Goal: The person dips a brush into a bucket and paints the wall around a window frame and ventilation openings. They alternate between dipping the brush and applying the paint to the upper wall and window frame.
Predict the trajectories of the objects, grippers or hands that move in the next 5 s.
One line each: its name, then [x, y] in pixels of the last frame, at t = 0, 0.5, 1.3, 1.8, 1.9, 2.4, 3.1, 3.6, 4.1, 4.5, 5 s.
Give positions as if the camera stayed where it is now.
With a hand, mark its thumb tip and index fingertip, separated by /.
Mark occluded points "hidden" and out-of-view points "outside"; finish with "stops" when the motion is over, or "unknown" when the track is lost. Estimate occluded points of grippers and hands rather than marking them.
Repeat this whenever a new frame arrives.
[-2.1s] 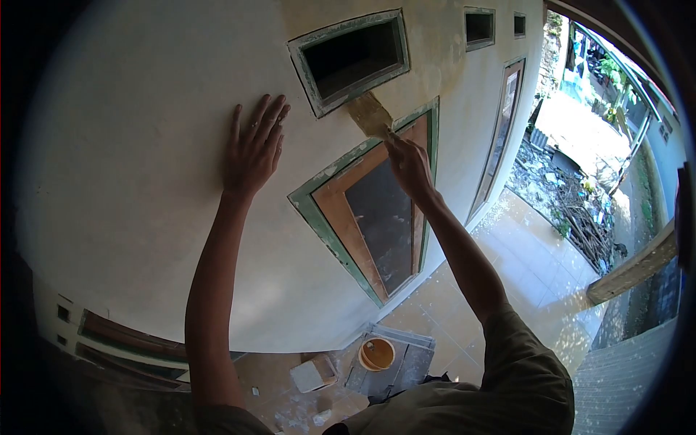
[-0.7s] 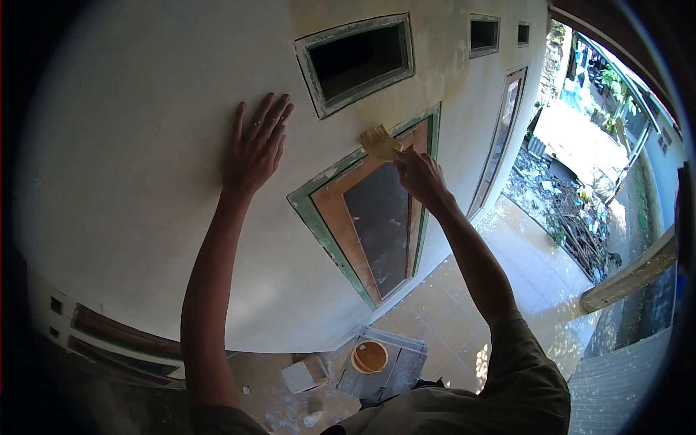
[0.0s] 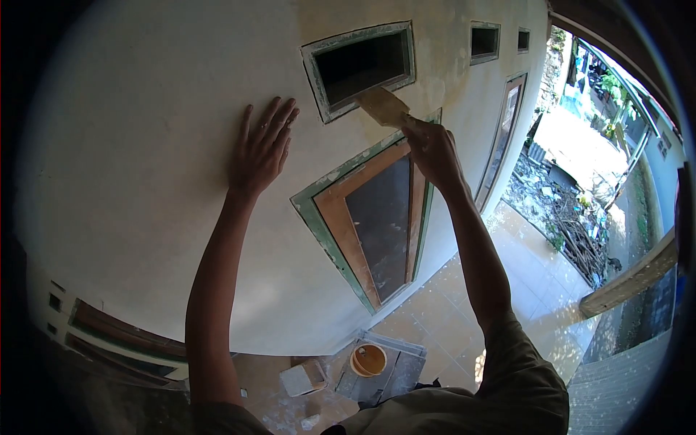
wide wooden paint brush: [387, 109] [386, 120] [380, 140] [380, 143] [377, 133] [379, 146] [384, 307] [380, 330] [382, 346] [363, 350] [348, 322]
orange paint bucket: [368, 360] [368, 360] [368, 360] [368, 360] [368, 360] [368, 360] [368, 360] [365, 356] [355, 357] [336, 353] [324, 345]
right hand: [408, 129]/[409, 122] [401, 151]/[398, 138] [400, 165]/[390, 153] [400, 160]/[392, 151] [393, 146]/[388, 140] [393, 173]/[390, 163] [394, 322]/[398, 308] [392, 343]/[394, 330] [395, 355]/[393, 344] [375, 358]/[378, 352] [354, 318]/[352, 307]

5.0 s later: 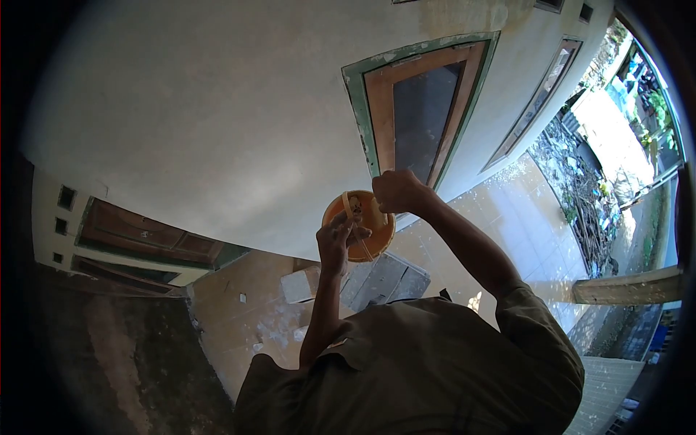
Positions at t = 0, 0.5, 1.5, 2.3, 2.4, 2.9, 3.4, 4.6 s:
wide wooden paint brush: [380, 210] [381, 207] [391, 203] [401, 221] [401, 223] [403, 227] [406, 229] [405, 253]
orange paint bucket: [358, 225] [366, 221] [372, 219] [366, 225] [367, 226] [368, 228] [370, 224] [373, 250]
left hand: [349, 221]/[353, 211] [356, 210]/[360, 197] [364, 206]/[367, 193] [355, 219]/[361, 201] [355, 222]/[361, 204] [355, 224]/[361, 205] [358, 225]/[365, 210] [375, 262]/[374, 250]
right hand: [387, 206]/[387, 193] [383, 207]/[383, 193] [401, 199]/[401, 186] [423, 226]/[419, 215] [426, 229]/[423, 219] [427, 228]/[423, 219] [433, 234]/[430, 225] [413, 270]/[420, 271]

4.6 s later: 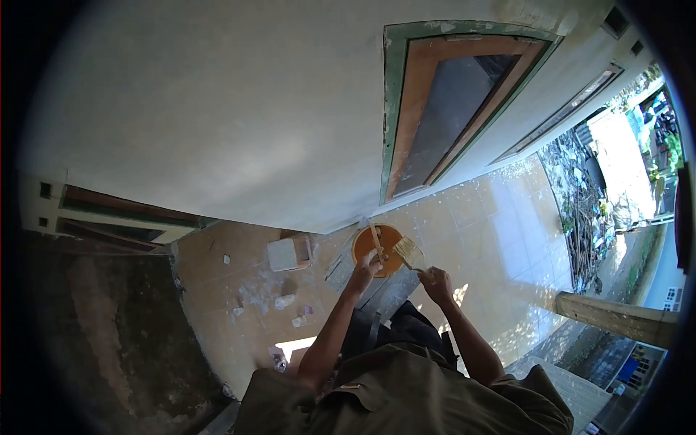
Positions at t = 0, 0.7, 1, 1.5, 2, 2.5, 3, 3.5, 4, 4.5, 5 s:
wide wooden paint brush: [411, 254] [400, 261] [401, 259] [423, 223] [520, 68] [510, 8] [516, 18] [498, 33] [519, 21] [516, 9] [519, 37]
left hand: [378, 263]/[378, 247] [380, 269]/[379, 260] [365, 273]/[358, 275] [356, 143]/[350, 121] unknown
right hand: [417, 275]/[424, 276] [407, 276]/[414, 278] [407, 274]/[414, 273] [430, 248]/[436, 245] [524, 116]/[526, 104] [514, 53]/[519, 38] [522, 66]/[525, 49] [511, 72]/[506, 58] [534, 46]/[529, 39] [530, 49]/[527, 36] [536, 64]/[534, 63]

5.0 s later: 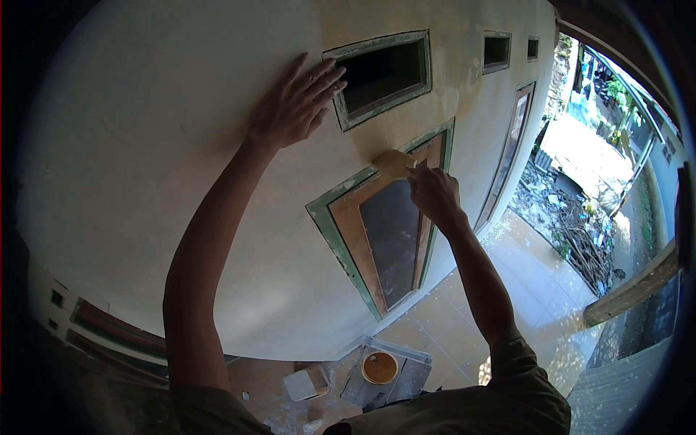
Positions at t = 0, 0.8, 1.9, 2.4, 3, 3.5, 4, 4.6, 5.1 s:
wide wooden paint brush: [396, 165] [399, 166] [386, 138] [382, 177] [367, 124] [358, 163] [356, 153] [368, 187] [358, 172]
right hand: [414, 179]/[415, 178] [417, 184]/[416, 182] [404, 167]/[404, 151] [402, 195]/[402, 189] [388, 153]/[387, 143] [377, 189]/[376, 185] [376, 180]/[372, 167] [388, 196]/[393, 193] [376, 181]/[378, 182]

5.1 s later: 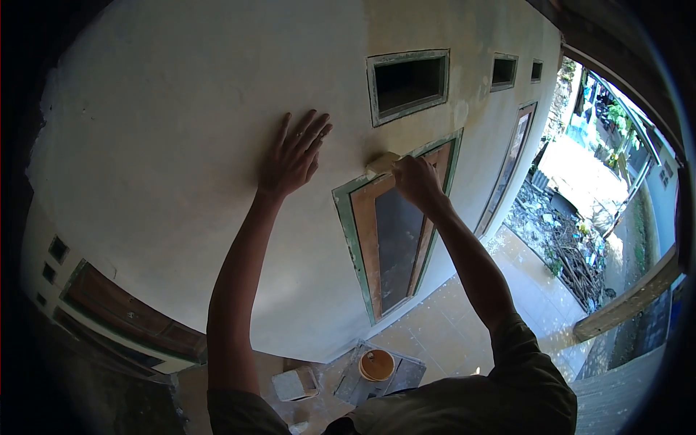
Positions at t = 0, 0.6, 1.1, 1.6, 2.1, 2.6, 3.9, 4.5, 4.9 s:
wide wooden paint brush: [384, 163] [380, 125] [374, 162] [379, 186] [369, 157] [367, 38] outside [383, 30] [406, 74]
right hand: [399, 171]/[400, 173] [400, 148]/[398, 141] [390, 185]/[388, 180] [397, 194]/[401, 195] [386, 167]/[385, 166] [391, 69]/[390, 53] outside [405, 56]/[405, 54] [427, 89]/[428, 81]

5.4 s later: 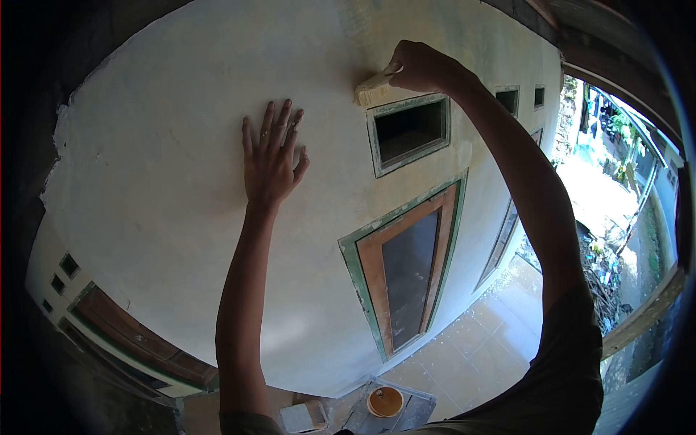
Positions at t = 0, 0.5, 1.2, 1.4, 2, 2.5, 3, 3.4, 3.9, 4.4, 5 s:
wide wooden paint brush: [375, 87] [373, 78] [371, 67] [381, 113] [380, 92] [374, 74] [367, 58] [394, 133] [360, 43] [362, 75] [365, 114]
right hand: [397, 84]/[398, 71] outside [392, 94]/[396, 85] [403, 131]/[404, 117] [405, 98]/[404, 80] outside [388, 80]/[396, 66] [417, 142]/[421, 133] [381, 39]/[390, 33] outside [390, 138]/[393, 126]

